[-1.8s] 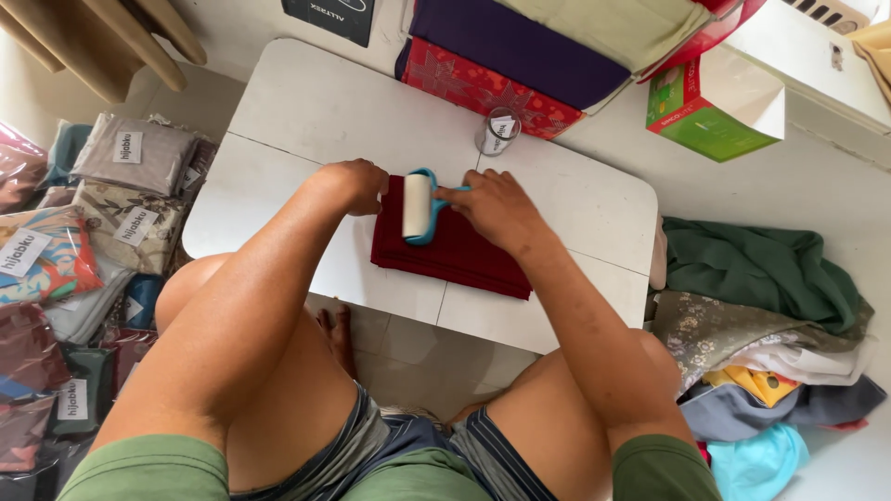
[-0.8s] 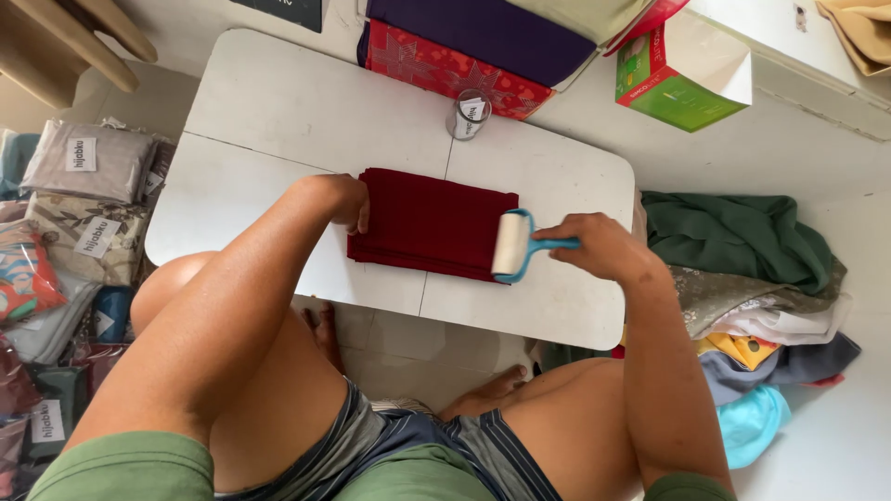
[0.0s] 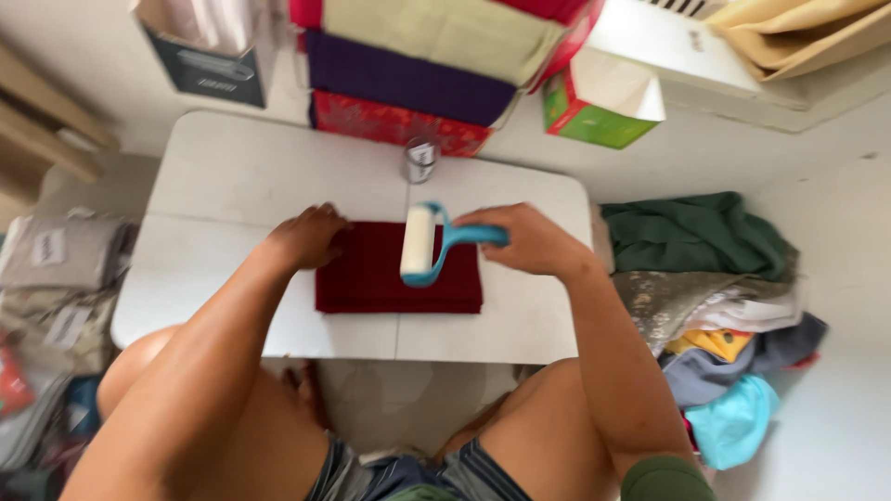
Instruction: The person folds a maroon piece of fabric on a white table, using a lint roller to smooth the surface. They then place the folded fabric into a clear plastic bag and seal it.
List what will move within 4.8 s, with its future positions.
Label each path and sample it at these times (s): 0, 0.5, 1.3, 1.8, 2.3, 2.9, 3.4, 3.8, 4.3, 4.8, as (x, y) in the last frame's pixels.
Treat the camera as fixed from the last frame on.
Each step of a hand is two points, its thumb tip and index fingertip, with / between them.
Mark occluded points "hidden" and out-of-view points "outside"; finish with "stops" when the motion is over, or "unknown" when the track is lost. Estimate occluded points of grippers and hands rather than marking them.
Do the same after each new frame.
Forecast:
blue-handled lint roller: (441, 241) (625, 110) (622, 112) (622, 112) (622, 112) (622, 112) (491, 181) (457, 253) (376, 259) (363, 262)
left hand: (337, 250)/(347, 231) (351, 244)/(352, 215) (348, 262)/(359, 235) (327, 286)/(354, 277) (345, 308)/(358, 253) (332, 312)/(349, 244) (336, 294)/(347, 248) (325, 305)/(336, 244) (319, 275)/(323, 247) (310, 259)/(322, 231)
right hand: (486, 251)/(457, 222) (626, 138)/(658, 109) (464, 262)/(455, 236) (485, 297)/(474, 291) (459, 305)/(445, 256) (611, 112)/(668, 92) (514, 213)/(516, 179) (483, 253)/(470, 238) (400, 258)/(387, 245) (383, 262)/(368, 250)

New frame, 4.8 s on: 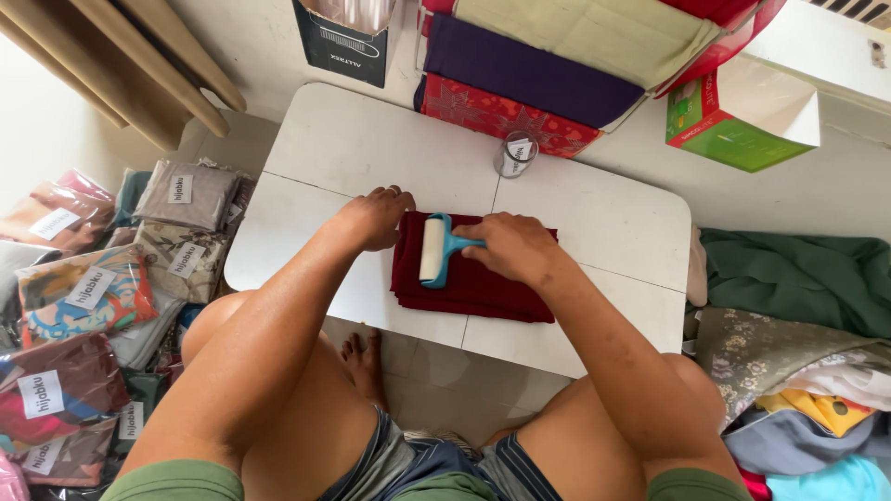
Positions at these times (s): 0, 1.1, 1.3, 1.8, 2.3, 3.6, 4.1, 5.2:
maroon folded fabric: (473, 271) (473, 271) (473, 271) (473, 271) (473, 271) (473, 271) (473, 271) (504, 284)
blue-handled lint roller: (447, 246) (556, 286) (510, 285) (446, 272) (577, 289) (799, 98) (765, 139) (765, 139)
left hand: (395, 234)/(409, 209) (394, 282)/(414, 225) (392, 282)/(414, 222) (399, 245)/(416, 233) (397, 277)/(420, 231) (413, 262)/(424, 233) (441, 244)/(439, 233) (531, 261)/(509, 235)
right hand: (466, 250)/(453, 235) (581, 296)/(570, 276) (534, 293)/(521, 274) (471, 285)/(460, 264) (607, 305)/(598, 285) (835, 131)/(852, 108) (625, 223)/(662, 221) (557, 273)/(566, 263)

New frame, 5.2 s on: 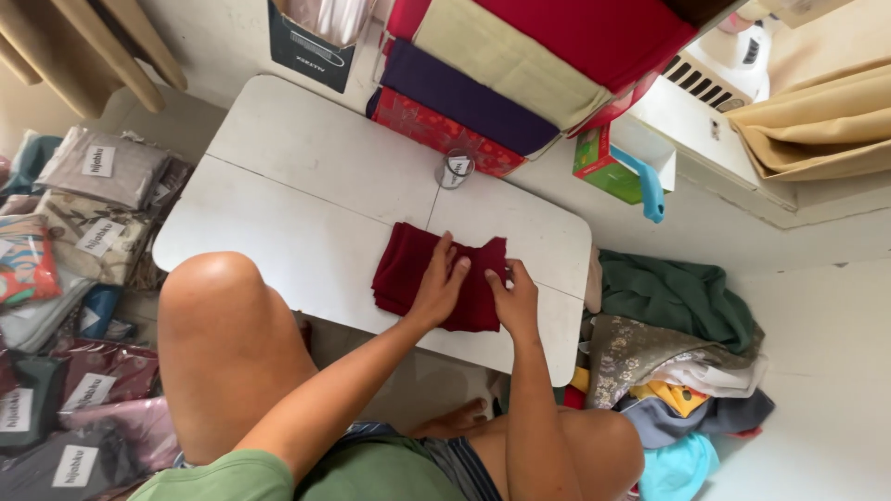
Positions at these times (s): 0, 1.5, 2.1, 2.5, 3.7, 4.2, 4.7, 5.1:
maroon folded fabric: (440, 278) (415, 270) stops
blue-handled lint roller: (642, 175) (642, 175) (642, 175) (639, 167) (432, 306) (438, 285) (415, 229) (417, 323)
left hand: (465, 259)/(447, 236) (423, 269)/(420, 233) (393, 243)/(389, 213) (373, 242)/(374, 218) (361, 282)/(381, 273) (369, 269)/(380, 254) (364, 234)/(371, 218) (375, 246)/(387, 246)
right hand: (486, 271)/(494, 264) (418, 270)/(432, 234) (526, 223)/(554, 202) (655, 176)/(688, 156) (436, 334)/(445, 309) (440, 320)/(449, 294) (414, 256)/(426, 235) (418, 361)/(431, 332)

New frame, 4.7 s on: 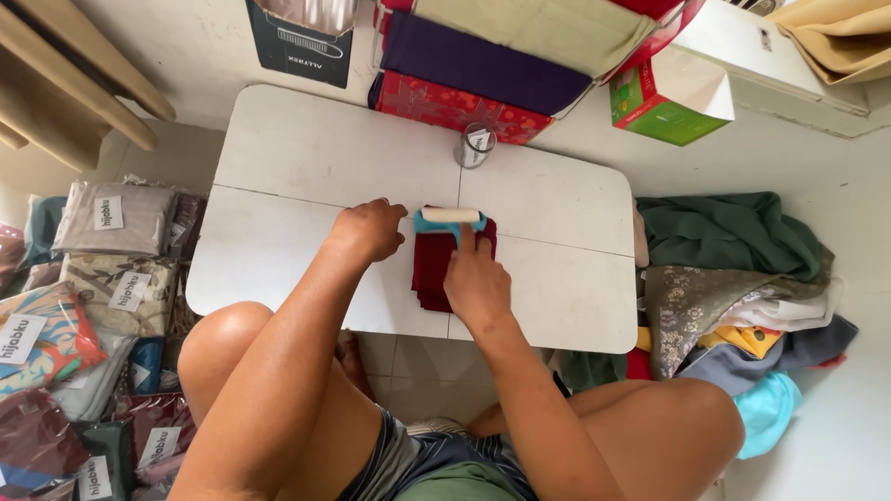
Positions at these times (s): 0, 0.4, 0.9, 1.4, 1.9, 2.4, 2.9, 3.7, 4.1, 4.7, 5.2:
maroon folded fabric: (448, 262) (448, 262) (448, 262) (448, 262) (453, 277) (476, 201) (458, 250) (452, 256) stops
blue-handled lint roller: (452, 224) (474, 322) (542, 207) (704, 96) (723, 121) stops
left hand: (397, 238)/(399, 219) (411, 249)/(423, 246) (410, 268)/(412, 248) (446, 266)/(461, 208) (455, 278)/(470, 244) (456, 215)/(474, 199) (459, 245)/(461, 242) (418, 275)/(437, 259) (421, 285)/(428, 267) (452, 299)/(444, 237) (439, 301)/(433, 230)
right hand: (459, 255)/(466, 228) (487, 365)/(492, 330) (549, 250)/(555, 213) (702, 114)/(723, 87) (489, 289)/(481, 210) (517, 233)/(514, 218) (489, 256)/(486, 230) (482, 286)/(480, 278) (469, 309)/(474, 289) (474, 290)/(471, 237) (663, 100)/(728, 75)

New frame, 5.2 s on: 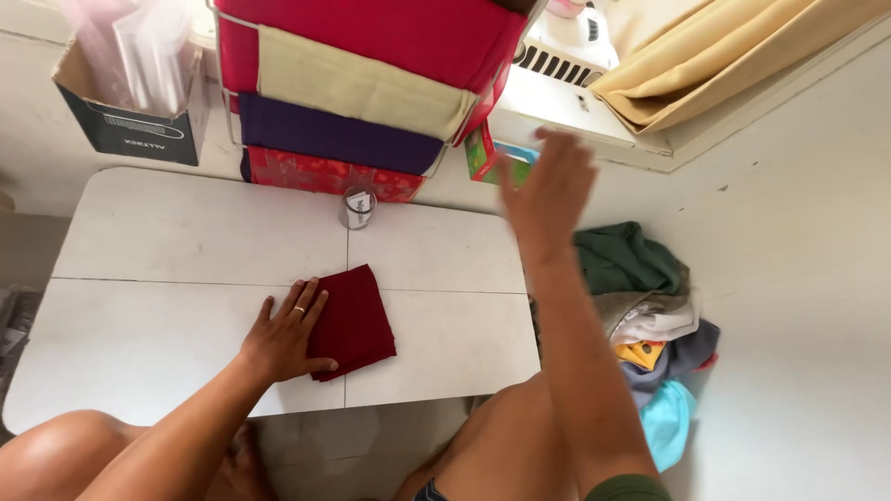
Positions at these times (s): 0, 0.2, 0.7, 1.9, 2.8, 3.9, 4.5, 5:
blue-handled lint roller: (518, 152) (525, 158) (376, 343) (377, 351) (325, 330) (313, 318) (452, 312) (532, 150)
left hand: (336, 368)/(323, 295) (335, 370)/(319, 292) (339, 376)/(316, 292) (335, 378)/(312, 291) (285, 341)/(299, 278) (267, 293)/(272, 262) (336, 354)/(335, 290) (370, 376)/(380, 325)
right hand: (496, 155)/(538, 132) (533, 178)/(549, 147) (405, 367)/(397, 342) (407, 377)/(400, 351) (373, 325)/(345, 320) (362, 315)/(332, 309) (489, 319)/(464, 305) (549, 163)/(556, 142)

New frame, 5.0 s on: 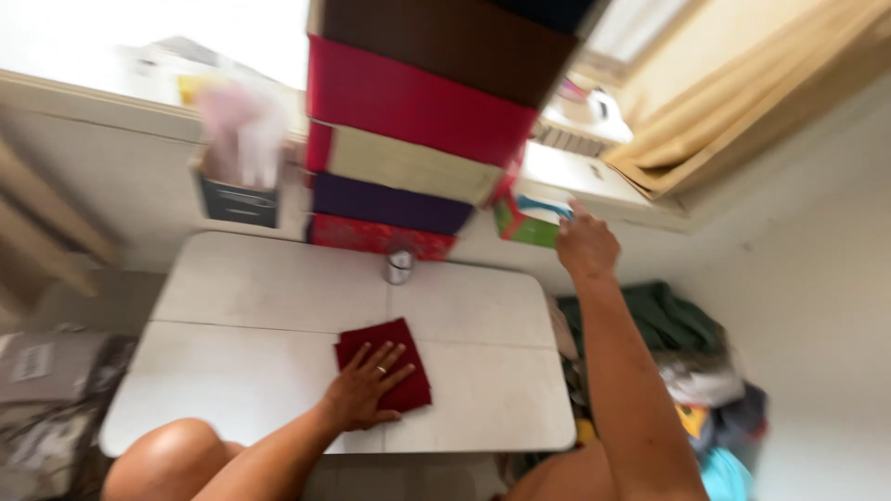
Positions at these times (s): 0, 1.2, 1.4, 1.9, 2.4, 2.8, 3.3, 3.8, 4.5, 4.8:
blue-handled lint roller: (547, 209) (556, 229) stops
clear plastic bag: hidden (260, 131) (261, 123) (380, 231) (411, 342) (417, 327) (419, 312) (391, 335) (387, 391) (387, 377)
left hand: (402, 418)/(414, 366) (262, 159)/(248, 145) (261, 140)/(260, 136) (384, 274)/(374, 275) (380, 301)/(378, 305) (408, 334)/(410, 317) (408, 332)/(407, 328) (385, 343)/(386, 339) (393, 383)/(397, 372) (331, 369)/(336, 364)
right hand: (563, 220)/(569, 203) (495, 356)/(482, 333) (494, 360)/(480, 336) (485, 345)/(473, 312) (423, 326)/(409, 300) (453, 329)/(444, 276) (452, 325)/(452, 278) (423, 360)/(414, 297) (405, 350)/(399, 342) (418, 314)/(414, 317)

